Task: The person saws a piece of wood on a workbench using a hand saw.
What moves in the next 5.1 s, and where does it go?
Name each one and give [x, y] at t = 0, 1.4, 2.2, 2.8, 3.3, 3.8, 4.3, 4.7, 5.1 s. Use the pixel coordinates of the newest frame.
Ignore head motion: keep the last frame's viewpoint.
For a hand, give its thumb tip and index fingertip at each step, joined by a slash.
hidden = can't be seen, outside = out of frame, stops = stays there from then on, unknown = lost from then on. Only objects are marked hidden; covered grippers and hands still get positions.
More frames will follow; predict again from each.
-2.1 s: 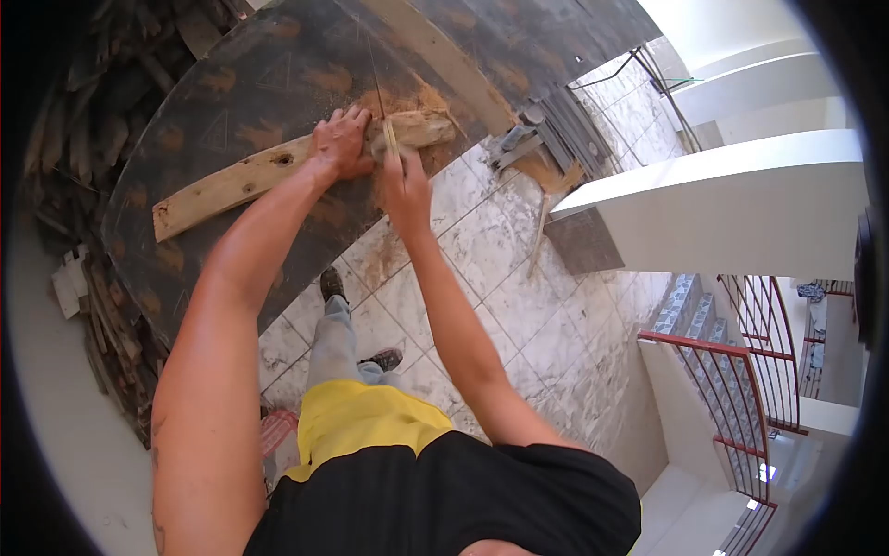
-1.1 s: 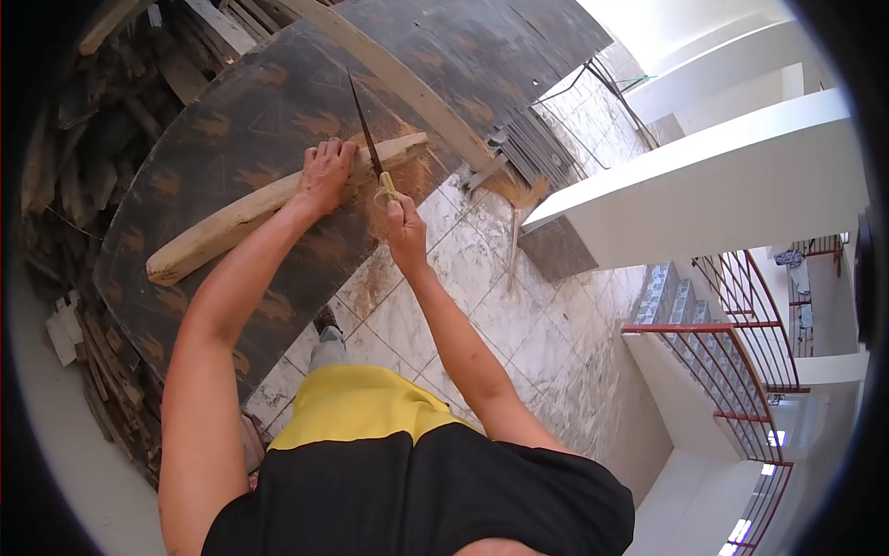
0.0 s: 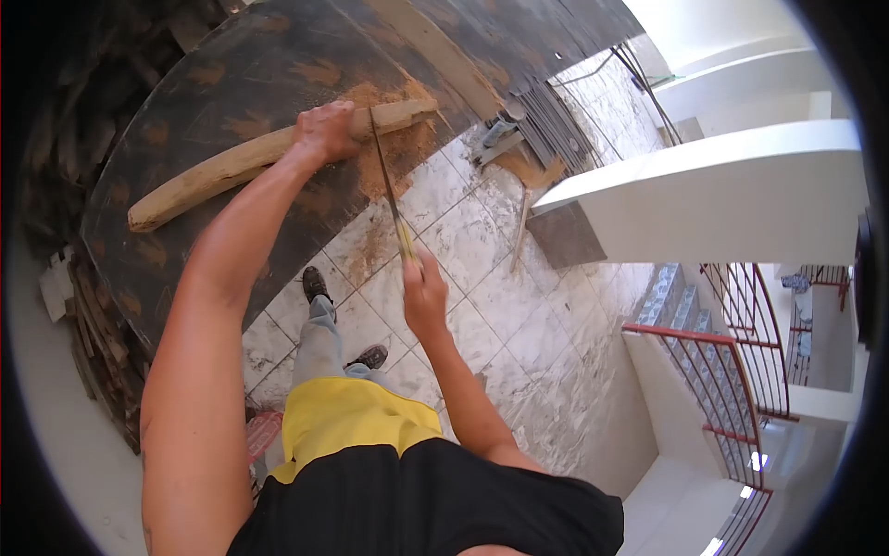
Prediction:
hand saw with yellow handle: [397, 218] [419, 155] [415, 161] [421, 182] [422, 204] [422, 202] [416, 143] [418, 154] [429, 197]
short wooden plank with knots: [278, 147] [297, 118] [295, 116] [291, 119] [297, 112] stops
left hand: [355, 144]/[345, 118] [382, 125]/[378, 98] [381, 125]/[380, 99] [380, 126]/[379, 98] [381, 129]/[378, 99] [381, 124]/[382, 98] [381, 125]/[378, 97] [380, 125]/[377, 96] [380, 119]/[376, 90]
right hand: [409, 264]/[411, 248] [423, 194]/[422, 183] [420, 204]/[421, 190] [428, 212]/[424, 211] [428, 243]/[427, 239] [427, 228]/[424, 223] [422, 182]/[421, 186] [425, 191]/[421, 196] [437, 229]/[432, 225]

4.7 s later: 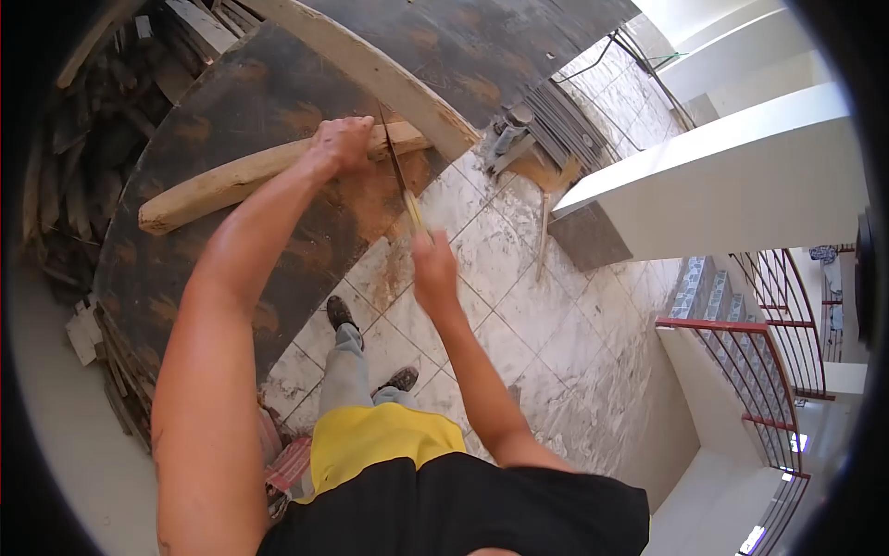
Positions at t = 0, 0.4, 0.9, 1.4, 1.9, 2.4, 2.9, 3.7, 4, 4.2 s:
hand saw with yellow handle: [407, 193] [422, 240] [406, 181] [383, 170] [384, 175] [388, 191] [399, 227] [381, 176] [404, 223] [380, 175]
short wooden plank with knots: [279, 163] [278, 162] [280, 161] [287, 201] [286, 200] [290, 198] [288, 196] [275, 211] [273, 204] [275, 202]
left hand: [368, 163]/[361, 133] [368, 158]/[359, 127] [367, 160]/[359, 129] [364, 193]/[354, 156] [364, 201]/[354, 166] [363, 198]/[353, 157] [364, 197]/[354, 159] [368, 201]/[358, 162] [369, 207]/[360, 169] [366, 199]/[356, 159]
right hand: [418, 233]/[416, 236] [433, 275]/[431, 268] [416, 224]/[417, 220] [396, 203]/[397, 208] [395, 211]/[396, 207] [401, 225]/[402, 222] [410, 275]/[412, 268] [397, 216]/[397, 218] [414, 268]/[417, 263] [391, 213]/[395, 218]

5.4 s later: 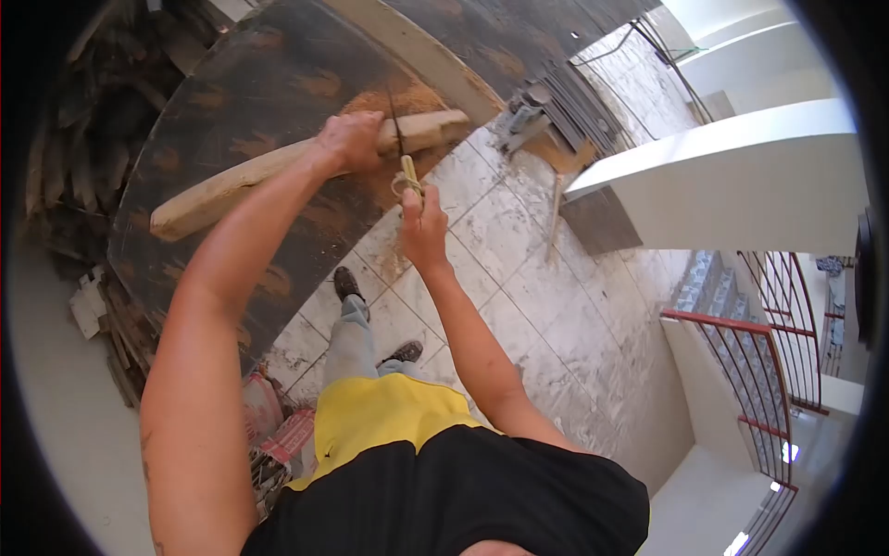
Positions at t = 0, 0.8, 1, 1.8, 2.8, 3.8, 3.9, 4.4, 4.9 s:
hand saw with yellow handle: [404, 157] [400, 128] [403, 163] [407, 135] [434, 256] [417, 189] [419, 178] [418, 198] [431, 265]
short wooden plank with knots: [301, 161] [299, 160] [303, 157] [300, 170] [327, 188] [331, 186] [332, 185] [328, 187] [321, 189]
left hand: [383, 162]/[375, 124] [380, 152]/[376, 117] [378, 176]/[380, 137] [387, 166]/[375, 114] [391, 189]/[383, 145] stops
right hand: [409, 191]/[414, 196] [405, 159]/[410, 163] [401, 202]/[406, 203] [419, 175]/[423, 182] [439, 294]/[446, 278] [418, 227]/[425, 222] [419, 219]/[422, 210] [423, 238]/[425, 231] [439, 309]/[440, 297]

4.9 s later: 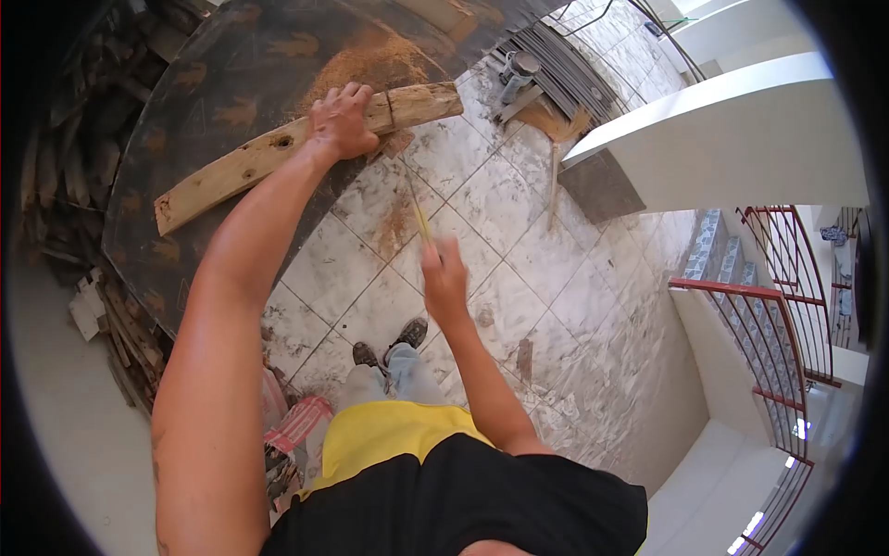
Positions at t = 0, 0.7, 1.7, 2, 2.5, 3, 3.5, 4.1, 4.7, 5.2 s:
hand saw with yellow handle: [417, 206] [392, 112] [395, 117] [418, 208] [398, 124] [395, 111] [398, 114] [370, 48] [390, 69] [434, 194]
short wooden plank with knots: [300, 140] [302, 141] [306, 139] [310, 134] [313, 133] [315, 131] [306, 136] [273, 138] [281, 125] [291, 123]
left hand: [365, 132]/[367, 95] [363, 127]/[364, 91] [368, 129]/[373, 95] [366, 132]/[372, 97] [371, 128]/[374, 91] [368, 125]/[371, 89] [371, 125]/[368, 89] [373, 96]/[362, 69] [365, 105]/[361, 80] [370, 113]/[355, 83]
right hand: [427, 251]/[429, 242] [398, 140]/[402, 145] [400, 152]/[405, 161] [424, 247]/[428, 246] [401, 161]/[409, 166] [401, 159]/[409, 163] [398, 144]/[406, 145] [401, 73]/[403, 64] [412, 93]/[402, 105] [451, 238]/[451, 229]

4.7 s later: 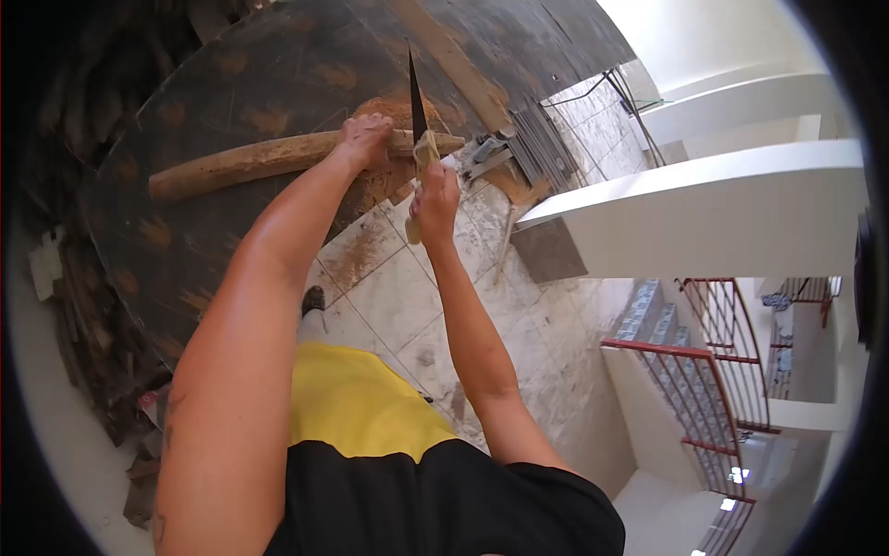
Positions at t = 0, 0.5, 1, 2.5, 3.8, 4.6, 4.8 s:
hand saw with yellow handle: [422, 136] [437, 248] [421, 170] [415, 145] [414, 141] [417, 172] [406, 103]
right hand: [436, 163]/[422, 169] [445, 285]/[442, 277] [429, 202]/[428, 202] [416, 172]/[417, 166] [423, 175]/[417, 179] [422, 215]/[420, 208] [412, 129]/[407, 134]

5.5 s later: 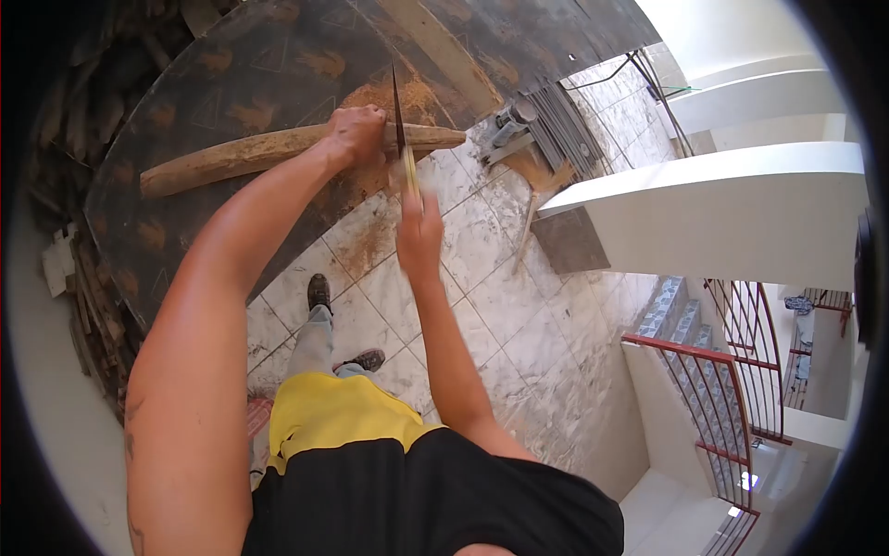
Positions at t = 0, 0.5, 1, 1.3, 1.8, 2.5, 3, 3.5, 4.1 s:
hand saw with yellow handle: [406, 152] [406, 179] [413, 209] [399, 116] [374, 141] [387, 174] [386, 167] [376, 129] [387, 145]
short wooden plank with knots: [300, 143] [296, 143] [295, 145] [296, 143] [285, 148] stops
left hand: [380, 157]/[376, 126] [376, 154]/[377, 126] [378, 153]/[376, 126] [376, 149]/[376, 123] [359, 161]/[353, 130] [360, 150]/[351, 126] [359, 153]/[351, 125] [355, 151]/[350, 124] [364, 147]/[357, 123]
right hand: [413, 194]/[408, 199] [416, 223]/[411, 222] [425, 252]/[419, 251] [406, 145]/[402, 152] [372, 173]/[375, 167] [398, 218]/[397, 215] [397, 212]/[393, 212] [387, 169]/[385, 170] [406, 188]/[399, 193]

